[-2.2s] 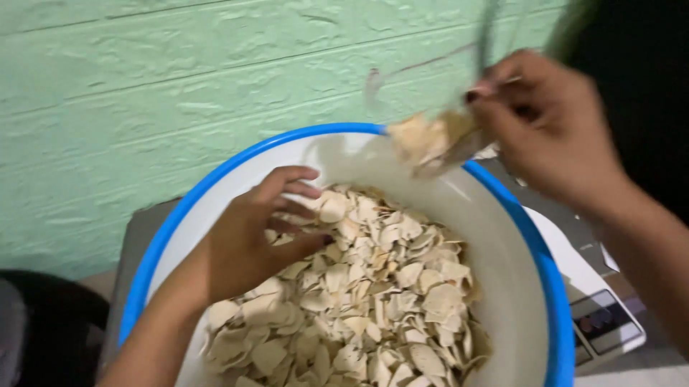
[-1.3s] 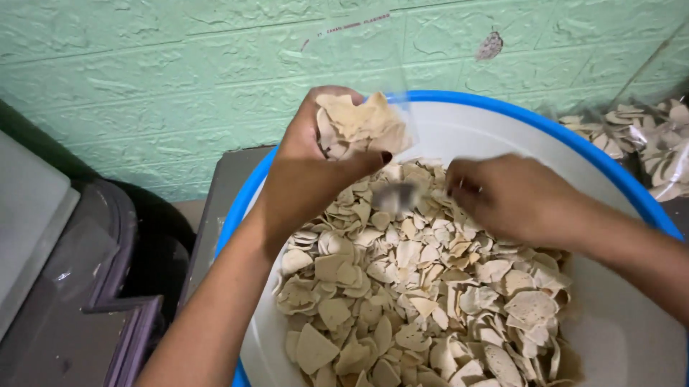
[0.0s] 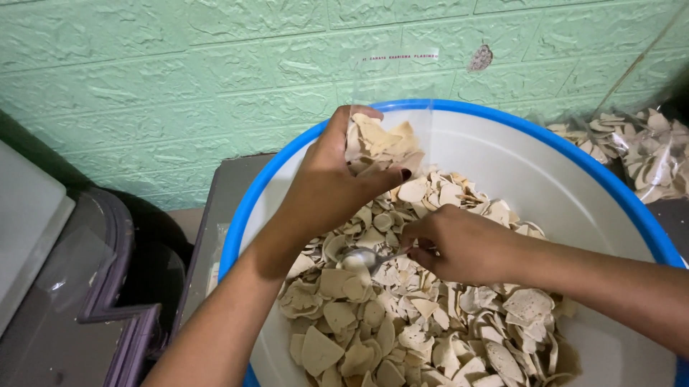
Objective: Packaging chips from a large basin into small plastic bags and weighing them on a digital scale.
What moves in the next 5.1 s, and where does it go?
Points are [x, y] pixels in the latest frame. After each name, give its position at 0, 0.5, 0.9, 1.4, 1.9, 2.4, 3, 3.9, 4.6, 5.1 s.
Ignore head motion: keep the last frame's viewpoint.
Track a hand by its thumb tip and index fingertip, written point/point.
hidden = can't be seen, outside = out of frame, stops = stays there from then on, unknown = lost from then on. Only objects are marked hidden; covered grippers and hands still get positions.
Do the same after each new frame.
metal spoon: [380, 258] [383, 285] [403, 257] [457, 183] [444, 161] [469, 89] [499, 67] [668, 201] [678, 198] [663, 205]
small clear plastic bag of chips: [385, 134] [387, 135] [383, 142] [384, 186] [400, 198] [411, 164] [437, 147] [647, 256] [640, 269] [640, 269]
left hand: [402, 176]/[385, 129] [404, 176]/[387, 131] [393, 186]/[379, 130] [362, 233]/[377, 169] [390, 250]/[401, 187] [420, 207]/[415, 145] [406, 208]/[405, 150] [382, 210]/[396, 167] [371, 213]/[383, 172] [371, 214]/[385, 172]
right hand: [412, 253]/[403, 256] [404, 278]/[396, 281] [425, 230]/[432, 245] [489, 147]/[524, 175] [464, 155]/[476, 153] [496, 117]/[493, 131] [475, 113]/[466, 127] [677, 233]/[650, 239] [683, 222]/[657, 229] [664, 227]/[637, 233]

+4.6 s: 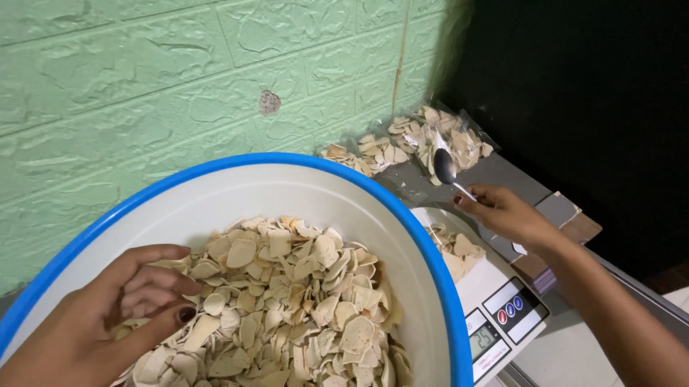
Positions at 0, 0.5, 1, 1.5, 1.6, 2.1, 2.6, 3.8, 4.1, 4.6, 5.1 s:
metal spoon: [453, 183] [448, 191] [439, 196] [484, 140] [517, 95] [149, 147] hidden [228, 349] [215, 352] [221, 350] [224, 240]
small clear plastic bag of chips: [452, 247] [452, 247] [454, 246] [443, 167] [444, 140] [126, 244] [88, 244] [109, 240] [111, 241] [116, 249] [135, 257]
left hand: [181, 313]/[189, 257] [180, 316]/[190, 257] [183, 315]/[192, 262] [190, 311]/[191, 255] [186, 312]/[184, 256] [172, 301]/[173, 226] [124, 293]/[129, 228] [137, 289]/[137, 225] [142, 292]/[136, 229] [145, 302]/[131, 224] [155, 309]/[154, 255]
right hand: [462, 201]/[452, 210] [453, 209]/[443, 217] [443, 218]/[446, 236] [484, 164]/[476, 163] [483, 126]/[491, 136] [162, 202]/[170, 215] [250, 203]/[255, 204] [249, 308]/[266, 321] [238, 329]/[243, 334] [222, 312]/[261, 324] [239, 198]/[294, 217]

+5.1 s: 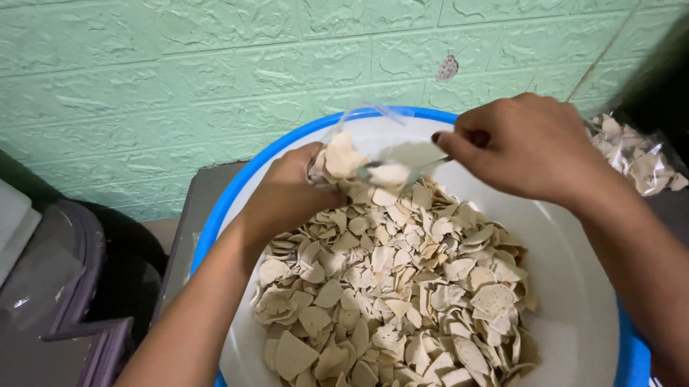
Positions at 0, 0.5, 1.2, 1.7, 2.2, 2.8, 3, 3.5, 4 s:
metal spoon: [411, 169] [408, 142] [412, 87] outside [662, 185] [606, 193] [619, 191] [612, 195] [604, 188]
small clear plastic bag of chips: [344, 159] [367, 179] [374, 163] [639, 109] [627, 250] [603, 255] [603, 255] [603, 255] [593, 239]
left hand: [349, 202]/[351, 163] [358, 220]/[364, 185] [385, 217]/[379, 148] [354, 199]/[364, 152] [335, 207]/[349, 159] [336, 220]/[349, 171] [334, 223]/[346, 176] [332, 221]/[344, 176] [336, 217]/[346, 177]
right hand: [440, 136]/[482, 168] [433, 135]/[459, 140] [399, 154]/[400, 162] outside [665, 219]/[636, 228] [621, 216]/[604, 224] [634, 213]/[613, 222] [623, 218]/[605, 228] [611, 217]/[601, 233]

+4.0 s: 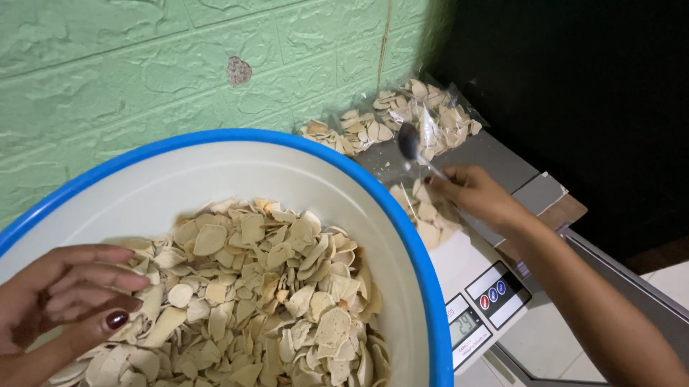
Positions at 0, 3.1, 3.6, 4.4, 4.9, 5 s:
metal spoon: [420, 159] [353, 204] [284, 147] [125, 173] [155, 156] [134, 172]
small clear plastic bag of chips: [425, 210] hidden hidden [390, 152] stops
empty clear plastic bag: hidden outside hidden [100, 243] [131, 250] [133, 255]
left hand: [124, 310]/[130, 248] outside unknown
right hand: [432, 184]/[430, 200] [375, 210]/[392, 216] [304, 190]/[325, 206] [128, 242]/[138, 234] [169, 179]/[166, 175] [171, 193]/[154, 199]

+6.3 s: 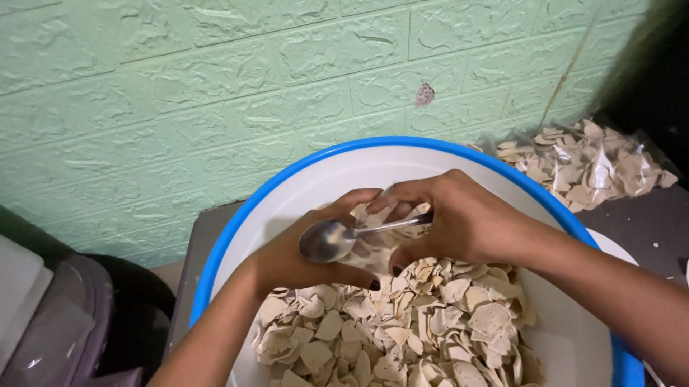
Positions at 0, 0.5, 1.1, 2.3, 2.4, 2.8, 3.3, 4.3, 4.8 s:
metal spoon: [357, 231] [349, 258] [374, 192] [387, 269] [373, 272] [416, 133] [402, 163] [372, 196] [376, 202]
empty clear plastic bag: [375, 242] [376, 245] [321, 198] [354, 206] [354, 206] [392, 208] [381, 221] [379, 220] [373, 229]
left hand: [380, 286]/[399, 201] [378, 297]/[398, 206] [359, 215]/[314, 155] [340, 231]/[334, 193] [335, 225]/[335, 193] [350, 223]/[369, 206] [360, 231]/[359, 193] [364, 228]/[359, 192] [362, 272]/[369, 188]
right hand: [393, 266]/[374, 213] [392, 289]/[361, 241] [407, 183]/[424, 208] [406, 260]/[422, 249] [398, 255]/[421, 244] [421, 151]/[417, 161] [400, 186]/[402, 201] [397, 213]/[387, 194] [395, 220]/[385, 182]

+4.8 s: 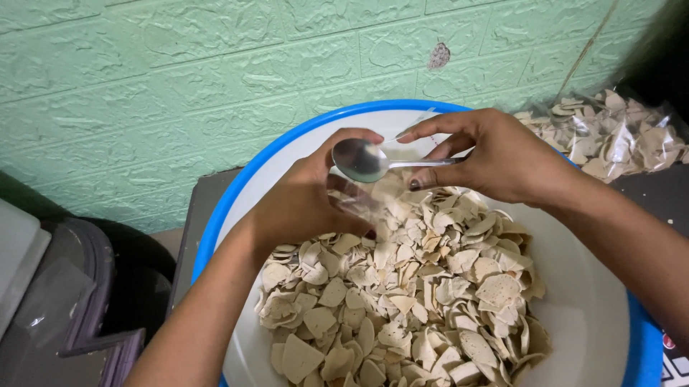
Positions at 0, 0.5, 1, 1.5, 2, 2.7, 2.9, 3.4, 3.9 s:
metal spoon: [390, 164] [389, 169] [373, 182] [373, 185] [375, 236] [386, 219] [399, 243] [391, 200] [378, 215]
empty clear plastic bag: [385, 193] [386, 190] [390, 188] [389, 187] [366, 198] [341, 183] [326, 167] [329, 170] [331, 171]
left hand: [373, 238]/[383, 149] [363, 234]/[381, 147] [398, 217]/[379, 178] [392, 218]/[379, 165] [373, 242]/[389, 172] [372, 206]/[357, 146] [354, 191]/[322, 120] [355, 185]/[319, 102] [354, 188]/[326, 122]
right hand: [410, 184]/[399, 144] [410, 189]/[401, 139] [397, 199]/[394, 159] [402, 198]/[393, 161] [400, 231]/[362, 186] [410, 214]/[416, 204] [418, 231]/[429, 228] [447, 203]/[427, 209] [436, 215]/[409, 212]

